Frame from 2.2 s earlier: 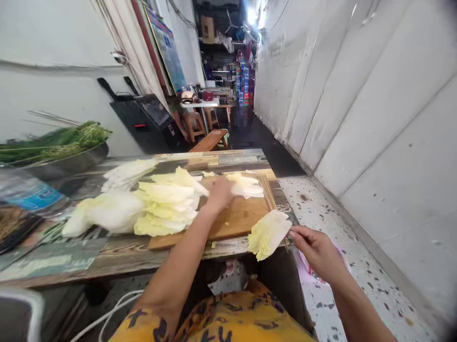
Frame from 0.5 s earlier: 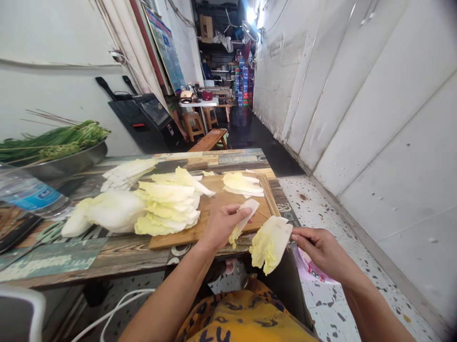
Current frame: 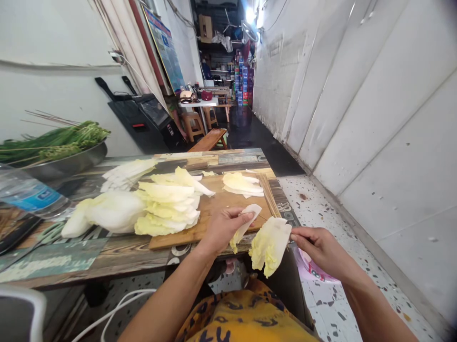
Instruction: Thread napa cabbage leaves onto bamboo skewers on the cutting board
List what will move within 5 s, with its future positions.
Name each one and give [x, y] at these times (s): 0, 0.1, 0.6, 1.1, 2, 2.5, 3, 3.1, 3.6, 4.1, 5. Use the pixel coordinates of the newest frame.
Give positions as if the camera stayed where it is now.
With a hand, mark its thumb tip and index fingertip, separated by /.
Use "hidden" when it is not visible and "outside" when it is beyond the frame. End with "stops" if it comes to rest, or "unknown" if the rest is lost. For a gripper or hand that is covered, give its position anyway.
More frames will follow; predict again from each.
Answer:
bamboo skewer with cabbage leaves: [271, 243] [271, 244] [267, 227] [287, 219] [271, 226] [262, 239] [263, 240] [263, 241] [263, 242] [263, 242] [266, 247]
small napa cabbage leaf: [245, 223] [244, 224] [252, 215] hidden hidden hidden hidden hidden hidden hidden hidden
napa cabbage leaf: hidden hidden hidden hidden [232, 180] [230, 231] [231, 232] [232, 231] [232, 231] [232, 232] [239, 228]
left hand: [257, 214]/[255, 219] [257, 215]/[255, 219] [248, 204]/[251, 199] unknown
right hand: [290, 236]/[278, 238] [289, 236]/[278, 238] [290, 226]/[280, 227] [311, 229]/[306, 232] [293, 231]/[284, 231] [285, 238]/[278, 244] [285, 238]/[278, 244] [285, 238]/[278, 244] [285, 239]/[276, 242] [285, 239]/[276, 243] [289, 243]/[278, 244]

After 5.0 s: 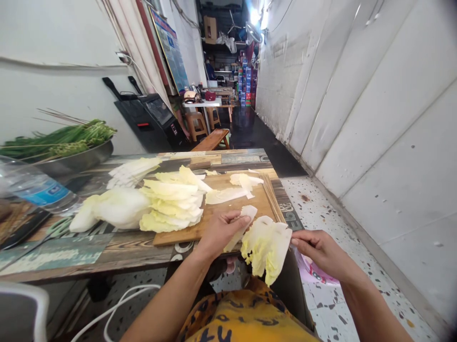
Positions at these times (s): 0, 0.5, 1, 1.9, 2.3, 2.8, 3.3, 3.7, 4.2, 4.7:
bamboo skewer with cabbage leaves: [268, 246] [284, 267] [292, 277] [281, 264] [260, 251] [259, 245] [246, 206] [248, 212] stops
napa cabbage leaf: [241, 226] [248, 270] [251, 283] [248, 263] [233, 239] [236, 233] hidden hidden hidden hidden
left hand: [252, 220]/[253, 223] [248, 260]/[253, 257] [251, 269]/[266, 274] [251, 259]/[259, 258] [244, 223]/[247, 233] [249, 223]/[250, 220] [220, 215]/[213, 193] [241, 237]/[238, 213] [240, 235]/[238, 214] [239, 236]/[236, 211]
right hand: [291, 242]/[280, 244] [317, 268]/[295, 263] [332, 274]/[306, 263] [310, 262]/[290, 253] [287, 244]/[275, 244] [286, 242]/[277, 245] [270, 232]/[262, 222] [270, 247]/[259, 235] [275, 249]/[260, 237] [273, 244]/[258, 233]

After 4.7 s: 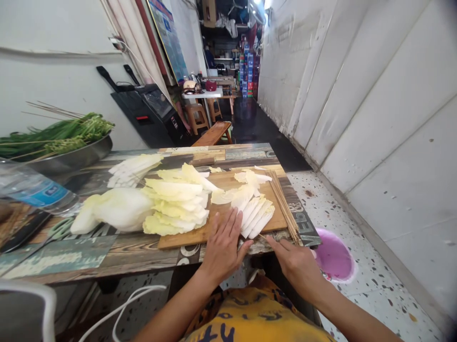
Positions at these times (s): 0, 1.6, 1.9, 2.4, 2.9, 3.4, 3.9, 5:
bamboo skewer with cabbage leaves: [255, 213] [130, 167] [135, 168] stops
long napa cabbage leaf: [224, 197] [224, 197] [224, 197] [224, 197] [247, 195] [244, 202] [246, 202] [221, 224]
bamboo skewer: hidden hidden hidden hidden hidden hidden [279, 186] [265, 216]
right hand: [284, 248]/[268, 236] [136, 165]/[138, 162] [231, 160]/[230, 162] [287, 199]/[288, 196] [282, 195]/[283, 192] [279, 188]/[279, 186] [275, 175]/[274, 174] [290, 232]/[276, 222]

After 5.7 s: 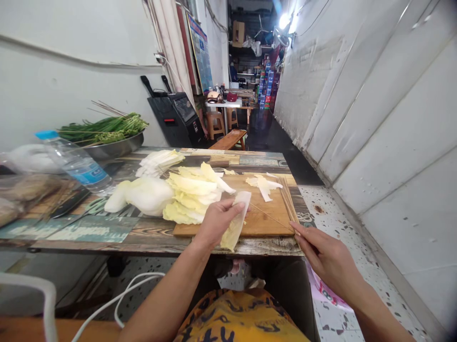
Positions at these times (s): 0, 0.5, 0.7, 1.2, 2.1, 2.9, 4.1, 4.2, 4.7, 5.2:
long napa cabbage leaf: [236, 221] [243, 231] [244, 233] [246, 238] [265, 242] [284, 237] [273, 253] stops
bamboo skewer: [278, 221] [278, 221] [279, 224] [279, 227] [287, 237] [306, 234] [294, 236] stops
narrow napa cabbage leaf: [261, 187] [261, 187] [261, 187] [261, 187] [261, 187] hidden [247, 229] [248, 230] [251, 235] [256, 223]
left hand: [246, 203]/[248, 207] [253, 209]/[257, 217] [255, 213]/[256, 224] [260, 220]/[261, 226] [275, 232]/[278, 235] unknown
right hand: [300, 239]/[287, 225] [300, 237]/[283, 226] [302, 240]/[284, 229] [303, 244]/[284, 231] [296, 243]/[288, 243] [316, 246]/[305, 240] [307, 248]/[292, 241] stops

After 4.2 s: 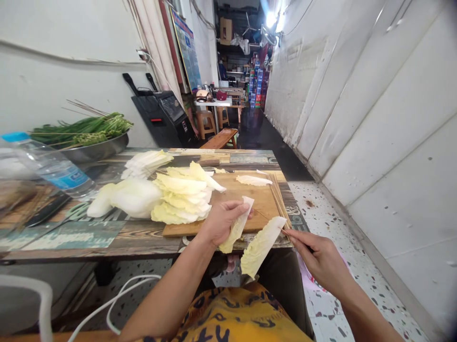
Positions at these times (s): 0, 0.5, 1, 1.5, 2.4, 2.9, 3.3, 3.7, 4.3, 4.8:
long napa cabbage leaf: [262, 246] [263, 249] [262, 247] [259, 243] [275, 233] [284, 244] [271, 244] [268, 243] [267, 251] [265, 253]
bamboo skewer: [281, 228] [281, 229] [281, 227] [279, 226] [268, 248] [283, 237] [273, 233] stops
narrow napa cabbage leaf: [238, 225] [241, 230] [245, 219] [262, 215] [269, 228] [241, 235] [237, 229] [235, 226] [233, 225] [234, 230]
left hand: [251, 205]/[251, 209] [257, 209]/[255, 213] [255, 206]/[254, 219] [265, 215]/[266, 224] [265, 244]/[280, 240] [241, 229]/[241, 227] [240, 220]/[242, 222] [241, 220]/[243, 225] [239, 215]/[240, 225] [240, 216]/[242, 225]
right hand: [293, 238]/[280, 233] [294, 237]/[281, 234] [295, 237]/[281, 233] [289, 235]/[276, 231] [300, 250]/[284, 243] [319, 252]/[306, 240] [305, 250]/[290, 239] [303, 250]/[287, 238] [306, 249]/[287, 235] [303, 252]/[285, 239]

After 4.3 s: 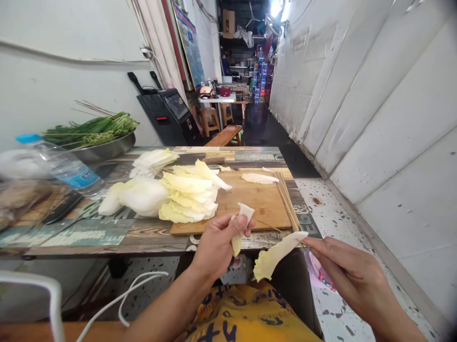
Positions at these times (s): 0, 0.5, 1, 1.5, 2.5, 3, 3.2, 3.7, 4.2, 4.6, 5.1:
long napa cabbage leaf: [277, 254] [275, 256] [276, 257] [273, 260] [259, 254] [281, 232] [289, 231] [291, 229] [278, 236] stops
bamboo skewer: [279, 231] [280, 233] [280, 233] [279, 233] [275, 234] [301, 225] [309, 225] [309, 225] [290, 222] [286, 219] [287, 218]
narrow napa cabbage leaf: [241, 226] [242, 232] [244, 231] [246, 225] [264, 226] [271, 225] [278, 225] [278, 223] hidden hidden hidden
short napa cabbage leaf: [260, 179] [260, 179] [260, 179] [260, 179] [260, 179] [260, 179] [270, 179] [262, 185] [251, 214] stops
left hand: [247, 216]/[249, 226] [249, 217]/[250, 227] [251, 218]/[251, 227] [252, 221]/[252, 230] [268, 232]/[269, 237] [263, 186]/[268, 181] [268, 183]/[273, 172] [264, 187]/[266, 189] [259, 203]/[261, 207] stops
right hand: [319, 252]/[299, 238] [316, 255]/[297, 242] [317, 257]/[297, 241] [314, 253]/[294, 240] [293, 243]/[277, 239] [318, 234]/[305, 228] [323, 236]/[311, 230] [322, 235]/[311, 230] [312, 238]/[299, 231] stops

